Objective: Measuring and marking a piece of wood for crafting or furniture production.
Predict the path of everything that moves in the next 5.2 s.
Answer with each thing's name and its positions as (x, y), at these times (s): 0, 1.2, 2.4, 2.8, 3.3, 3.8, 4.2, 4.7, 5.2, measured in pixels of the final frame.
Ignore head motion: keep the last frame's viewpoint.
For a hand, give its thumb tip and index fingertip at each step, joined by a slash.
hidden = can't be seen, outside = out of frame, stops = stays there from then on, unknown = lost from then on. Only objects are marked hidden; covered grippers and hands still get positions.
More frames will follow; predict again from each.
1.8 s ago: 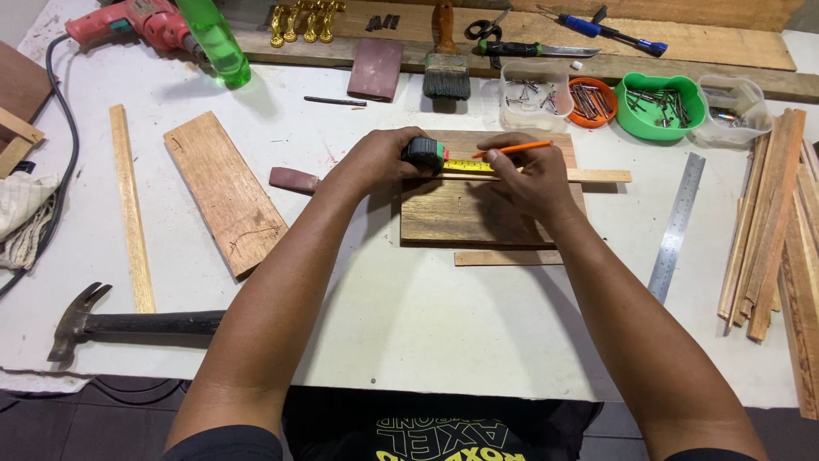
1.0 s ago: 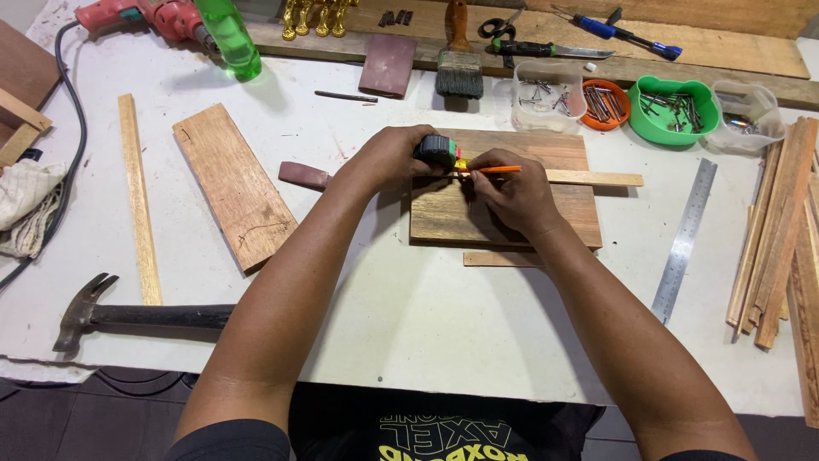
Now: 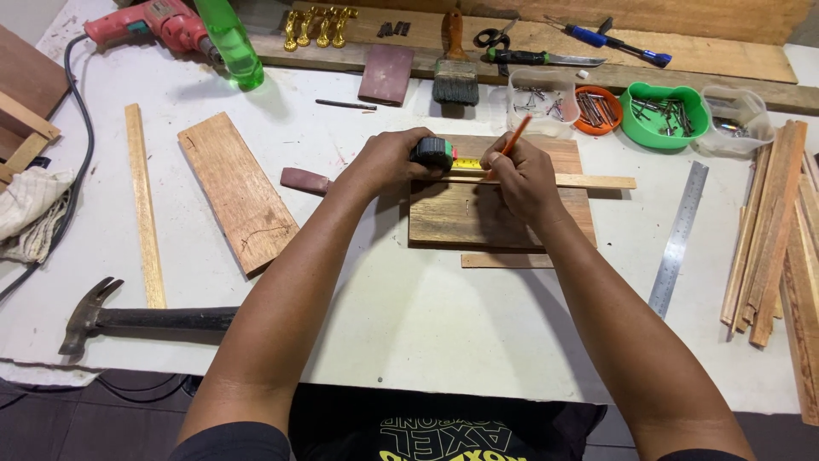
black and green tape measure: (434, 154) (418, 151) (451, 154) (444, 151) (341, 147) (315, 149) (306, 142) stops
orange pencil: (511, 142) (466, 153) (480, 154) (464, 155) (508, 165) stops
left hand: (437, 181)/(436, 145) (433, 166)/(423, 152) (463, 171)/(453, 142) (458, 172)/(448, 140) (352, 161)/(344, 135) (326, 157)/(316, 138) (415, 151)/(406, 131) (619, 212)/(619, 192) (685, 279)/(665, 246)
right hand: (493, 155)/(489, 160) (464, 165)/(477, 166) (490, 165)/(490, 153) (468, 157)/(469, 143) (362, 148)/(360, 133) (342, 155)/(340, 136) (416, 157)/(417, 136) (627, 206)/(627, 186) (697, 237)/(702, 219)

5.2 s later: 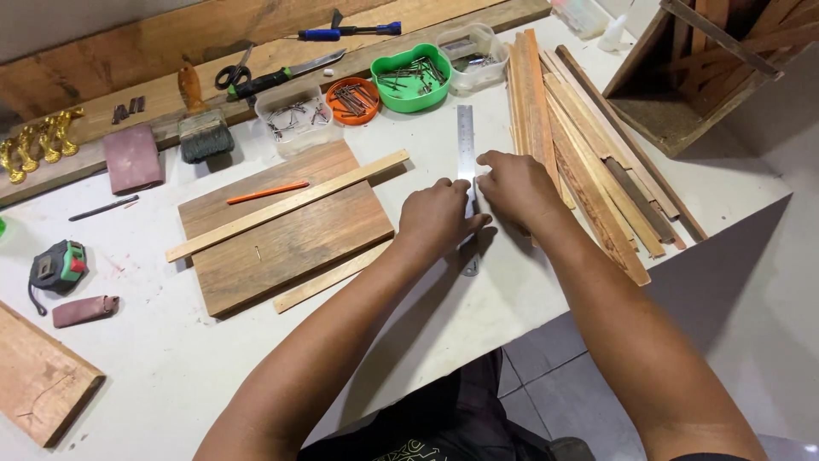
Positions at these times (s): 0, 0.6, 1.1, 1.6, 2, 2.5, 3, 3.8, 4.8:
orange pencil: (267, 192) (267, 192) (267, 192) (267, 192) (267, 192) (256, 205) (242, 202) (260, 221) (256, 224)
steel ruler: (468, 190) (468, 178) (462, 177) (263, 233) (163, 279) (169, 296) (169, 297) (179, 291) (179, 294)
left hand: (484, 222)/(460, 199) (472, 197)/(466, 172) (467, 194)/(454, 152) (310, 209)/(300, 177) (227, 250)/(212, 219) (244, 256)/(223, 231) (241, 261)/(225, 231) (264, 263)/(245, 228) (265, 266)/(249, 231)
right hand: (481, 179)/(483, 160) (482, 174)/(481, 153) (472, 161)/(477, 131) (320, 187)/(314, 168) (243, 218)/(234, 201) (276, 206)/(273, 190) (265, 208)/(268, 197) (276, 231)/(272, 217) (273, 236)/(272, 219)

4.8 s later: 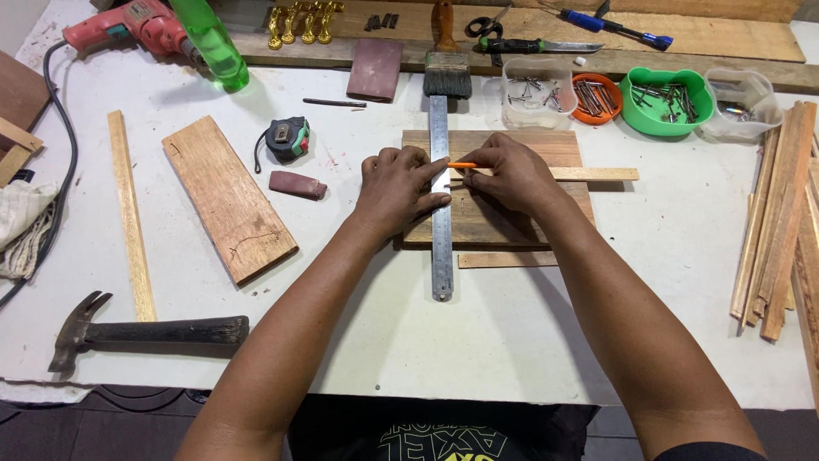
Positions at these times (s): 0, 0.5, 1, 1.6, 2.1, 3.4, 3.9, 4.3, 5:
orange pencil: (468, 164) (489, 138) (482, 141) (478, 146) (480, 146) (479, 150) (476, 153) (478, 164) (444, 130)
left hand: (449, 205)/(445, 168) (450, 204)/(444, 165) (450, 205)/(445, 165) (448, 204)/(443, 165) (448, 204)/(442, 165) (447, 203)/(441, 164) (447, 202)/(441, 165) (447, 204)/(441, 164) (434, 192)/(428, 154)
right hand: (466, 181)/(467, 165) (479, 127)/(472, 144) (472, 136)/(466, 149) (469, 141)/(464, 152) (471, 141)/(466, 148) (470, 146)/(467, 155) (468, 148)/(465, 157) (471, 158)/(467, 165) (442, 149)/(443, 133)

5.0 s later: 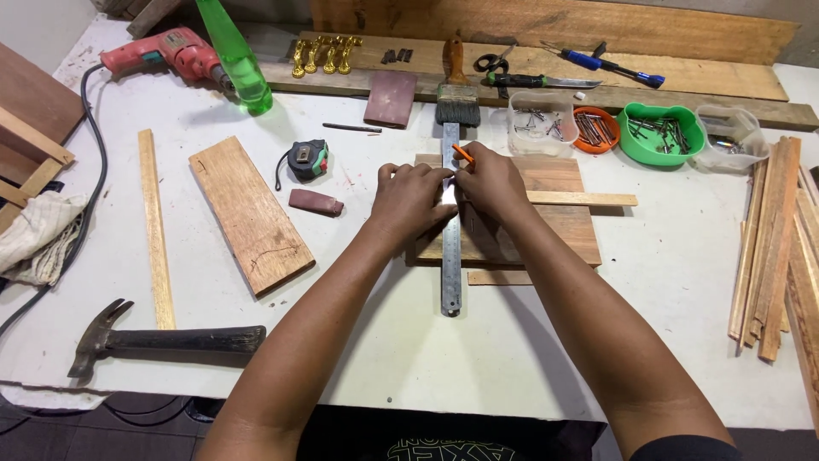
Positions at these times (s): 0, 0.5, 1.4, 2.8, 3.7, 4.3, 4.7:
orange pencil: (466, 155) (519, 140) (540, 176) (572, 168) (561, 169) (564, 173) (548, 177)
steel ruler: (450, 218) (490, 208) (517, 231) (520, 235) stops
left hand: (452, 212)/(447, 177) (492, 200)/(493, 165) (519, 215)/(515, 184) (522, 224)/(521, 186) stops
right hand: (460, 173)/(461, 159) (500, 163)/(496, 159) (535, 197)/(533, 180) (568, 148)/(553, 171) (552, 157)/(544, 176) (557, 158)/(545, 183) (532, 171)/(540, 173)

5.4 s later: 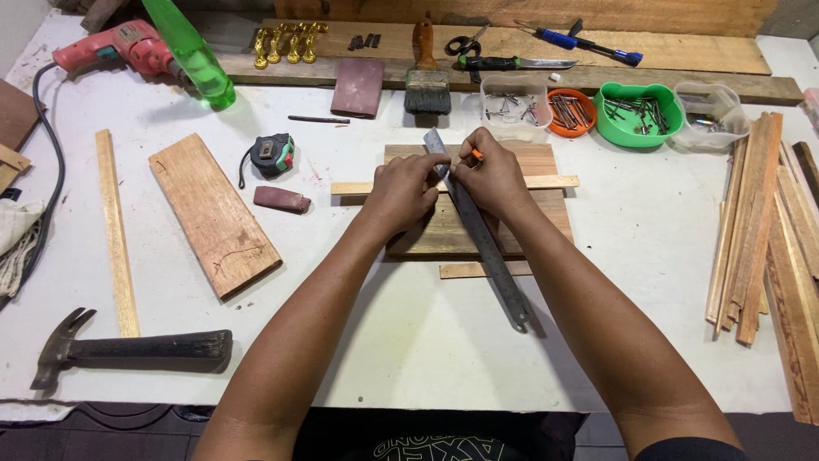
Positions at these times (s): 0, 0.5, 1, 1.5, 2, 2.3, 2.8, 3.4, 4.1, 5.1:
orange pencil: (476, 154) (523, 139) (532, 171) (516, 173) (517, 175) (519, 176) (539, 168) (525, 164) (525, 165) (499, 189)
steel ruler: (473, 227) (479, 209) (489, 215) (490, 227) (483, 227) (482, 232) (482, 236) (480, 236) (480, 235) (488, 236)
thin pale wood strip: (448, 186) (443, 192) (413, 186) (404, 188) (402, 189) (399, 189) (398, 190) (397, 189) (396, 190) (403, 191)
left hand: (436, 191)/(446, 163) (480, 173)/(479, 156) (486, 183)/(482, 160) (480, 206)/(483, 176) (477, 212)/(482, 177) (476, 211)/(479, 179) stops
right hand: (453, 167)/(467, 154) (499, 152)/(514, 139) (511, 191)/(515, 176) (494, 197)/(498, 178) (492, 206)/(496, 182) (491, 207)/(497, 182) (514, 167)/(512, 151) (503, 163)/(505, 175) (506, 163)/(503, 170) (480, 208)/(499, 178)

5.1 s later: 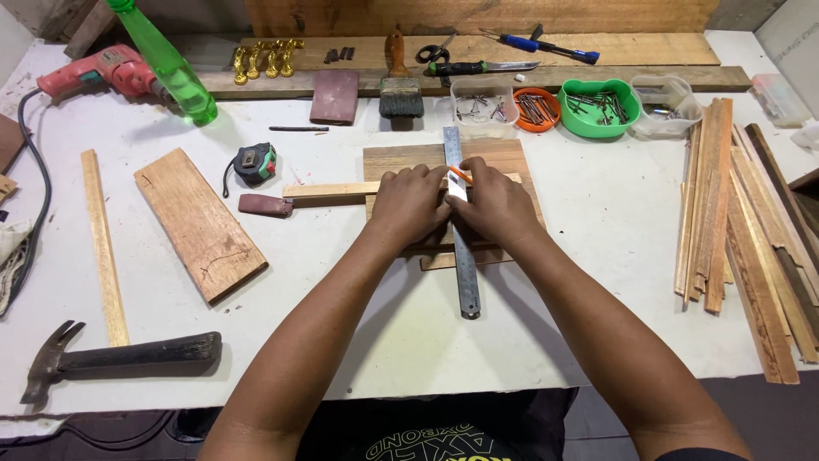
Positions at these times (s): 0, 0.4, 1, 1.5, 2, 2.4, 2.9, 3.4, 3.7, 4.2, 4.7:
orange pencil: (461, 174) (436, 184) (371, 151) (400, 153) (418, 148) stops
steel ruler: (461, 224) (459, 230) (453, 218) (453, 218) (484, 214) (555, 221) (596, 235) (624, 223) stops
thin pale wood strip: (377, 187) (391, 181) (391, 181) (391, 181) (391, 181) (391, 181) (391, 181) (424, 180) (417, 178) (432, 155) (433, 152)
left hand: (445, 205)/(444, 172) (434, 195)/(432, 170) (368, 160)/(369, 159) (405, 176)/(400, 164) (463, 200)/(458, 196) (534, 203)/(544, 189) (582, 212)/(589, 199) (409, 188)/(408, 175) (402, 179)/(397, 149) (419, 166)/(415, 149) (420, 164)/(416, 146)
right hand: (451, 199)/(468, 169) (449, 189)/(454, 180) (401, 161)/(402, 156) (425, 171)/(433, 160) (468, 201)/(486, 181) (546, 198)/(567, 178) (594, 210)/(606, 193) (469, 186)/(469, 171) (469, 178)/(470, 170) (484, 158)/(484, 149) (485, 156)/(487, 145)

